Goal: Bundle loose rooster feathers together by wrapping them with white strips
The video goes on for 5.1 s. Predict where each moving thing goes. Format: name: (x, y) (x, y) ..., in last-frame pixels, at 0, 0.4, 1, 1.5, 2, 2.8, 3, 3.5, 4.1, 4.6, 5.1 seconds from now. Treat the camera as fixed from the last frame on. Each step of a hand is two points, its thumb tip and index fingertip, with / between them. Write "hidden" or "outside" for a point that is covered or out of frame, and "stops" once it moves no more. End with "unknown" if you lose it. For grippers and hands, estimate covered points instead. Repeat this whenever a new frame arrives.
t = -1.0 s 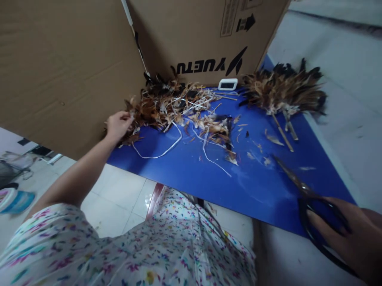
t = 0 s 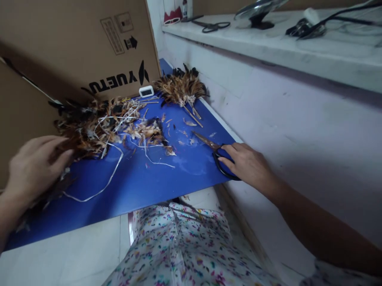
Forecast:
clump of loose dark and brown feathers: (155, 133) (157, 133) (163, 140) (161, 143) (158, 143) (153, 151) stops
right hand: (221, 157)/(223, 153) (220, 156)/(223, 153) (218, 152)/(222, 150) (163, 120)/(162, 117) (160, 116)/(161, 120) (152, 143)/(154, 142) (153, 144)/(155, 142) (156, 142)/(157, 138) (160, 143)/(162, 136) (163, 138)/(167, 131) (187, 126)/(184, 124)

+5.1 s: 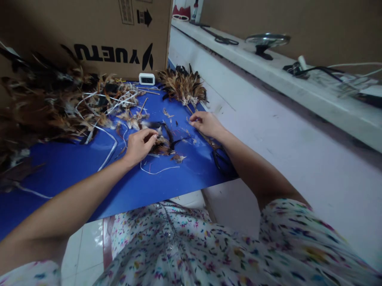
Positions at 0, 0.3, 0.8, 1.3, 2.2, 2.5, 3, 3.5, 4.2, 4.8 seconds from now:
black-handled scissors: (216, 149) (214, 145) (214, 147) (209, 136) (215, 140) stops
clump of loose dark and brown feathers: (162, 142) (161, 143) (160, 139) (153, 129) (153, 132) stops
small bundle of short tan feathers: hidden hidden hidden hidden (167, 116) (159, 131) (139, 122) (139, 123) (139, 121) (137, 119)
long black feather: (168, 133) (168, 133) (168, 133) (168, 133) (168, 133) (169, 134) (169, 134) (170, 127) (157, 107) (155, 107)
left hand: (156, 136)/(158, 136) (160, 140)/(161, 135) (162, 149)/(163, 138) (158, 138)/(158, 129) (161, 132)/(160, 129) (163, 137)/(160, 140) (143, 129)/(141, 131) (142, 129)/(141, 132) (141, 124)/(140, 129) (137, 122)/(136, 127)
right hand: (192, 124)/(189, 122) (209, 149)/(209, 141) (214, 150)/(213, 147) (208, 137)/(206, 136) (165, 114)/(169, 119) (157, 126)/(162, 131) (167, 124)/(172, 127) (167, 120)/(168, 123) (157, 102)/(155, 99) (176, 117)/(175, 115)

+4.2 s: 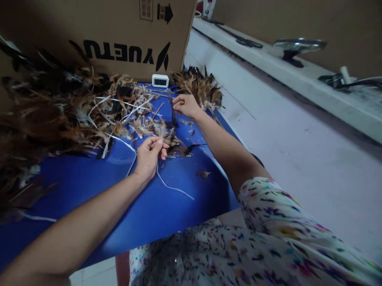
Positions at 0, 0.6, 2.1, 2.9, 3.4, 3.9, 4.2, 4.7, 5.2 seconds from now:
small bundle of short tan feathers: (162, 133) (159, 131) (167, 137) (169, 136) (174, 135) (173, 136) stops
left hand: (165, 137)/(163, 142) (161, 135)/(158, 139) (170, 140)/(166, 144) (170, 144)/(166, 145) (173, 144)/(169, 146) (173, 145)/(170, 148) (172, 146)/(170, 149) (172, 148)/(170, 154) (173, 150)/(171, 156)
right hand: (174, 108)/(172, 105) (193, 124)/(192, 122) (176, 144)/(172, 142) (182, 139)/(186, 142) (177, 139)/(180, 142) (173, 142)/(175, 148) (172, 145)/(174, 149) (170, 145)/(173, 149) (174, 145)/(176, 154)

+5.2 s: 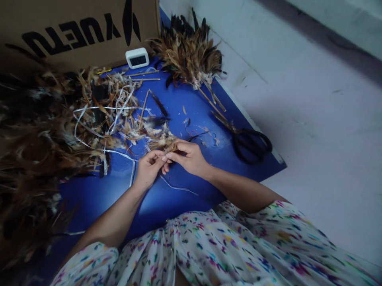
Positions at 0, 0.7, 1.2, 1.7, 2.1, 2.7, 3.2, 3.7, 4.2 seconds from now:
small bundle of short tan feathers: (164, 144) (151, 140) (151, 138) (152, 139) (156, 142) (157, 142) (156, 143) stops
left hand: (168, 156)/(168, 160) (154, 148)/(150, 151) (154, 149)/(151, 151) (155, 149)/(150, 151) (157, 151)/(153, 151) (159, 151)/(155, 152) (157, 151)/(155, 152) (159, 150)/(155, 151) (161, 152)/(158, 152)
right hand: (166, 155)/(171, 161) (178, 142)/(178, 142) (184, 130)/(184, 133) (181, 135)/(181, 137) (174, 147)/(174, 148) (175, 141)/(179, 143) (178, 152)/(179, 153) (175, 151)/(178, 153) (161, 157)/(163, 155)

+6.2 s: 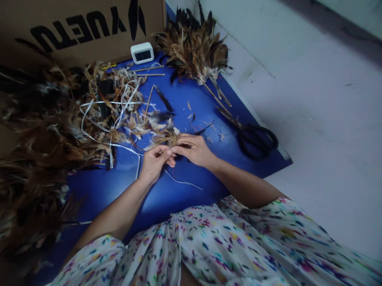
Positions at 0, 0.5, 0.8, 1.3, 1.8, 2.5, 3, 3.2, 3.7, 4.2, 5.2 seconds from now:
small bundle of short tan feathers: (167, 140) (166, 138) (159, 135) (156, 136) (156, 136) (157, 148) (159, 143) (161, 139) (165, 138) stops
left hand: (175, 151)/(173, 154) (171, 149)/(168, 151) (162, 144)/(159, 145) (159, 144)/(157, 145) (159, 145)/(158, 145) (164, 147)/(160, 145) (161, 145)/(161, 146) (161, 144)/(160, 145) (166, 147)/(164, 150) (166, 148)/(166, 152) (166, 148)/(167, 152)
right hand: (170, 148)/(178, 154) (182, 132)/(181, 132) (195, 131)/(194, 131) (200, 148)/(199, 152) (202, 152)/(204, 147) (163, 153)/(168, 149) (168, 151)/(164, 153) (171, 144)/(170, 143) (172, 140)/(174, 140) (169, 146)/(174, 145) (169, 147)/(172, 147)

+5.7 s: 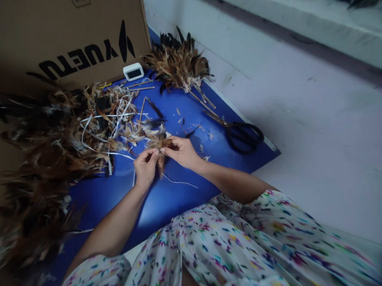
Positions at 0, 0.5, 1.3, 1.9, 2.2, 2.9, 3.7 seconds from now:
small bundle of short tan feathers: (159, 145) (154, 142) (140, 139) (139, 138) (139, 139) hidden (139, 137)
long brown feather: hidden hidden (160, 146) (164, 129) (172, 110) (76, 202) (87, 211)
left hand: (159, 151)/(159, 152) (155, 149)/(154, 150) (144, 145)/(144, 146) stops
right hand: (161, 150)/(164, 150) (172, 135)/(172, 132) (165, 143)/(164, 142) (179, 130)/(174, 128) (182, 124)/(179, 124) (99, 213)/(100, 203) (210, 157)/(204, 153)

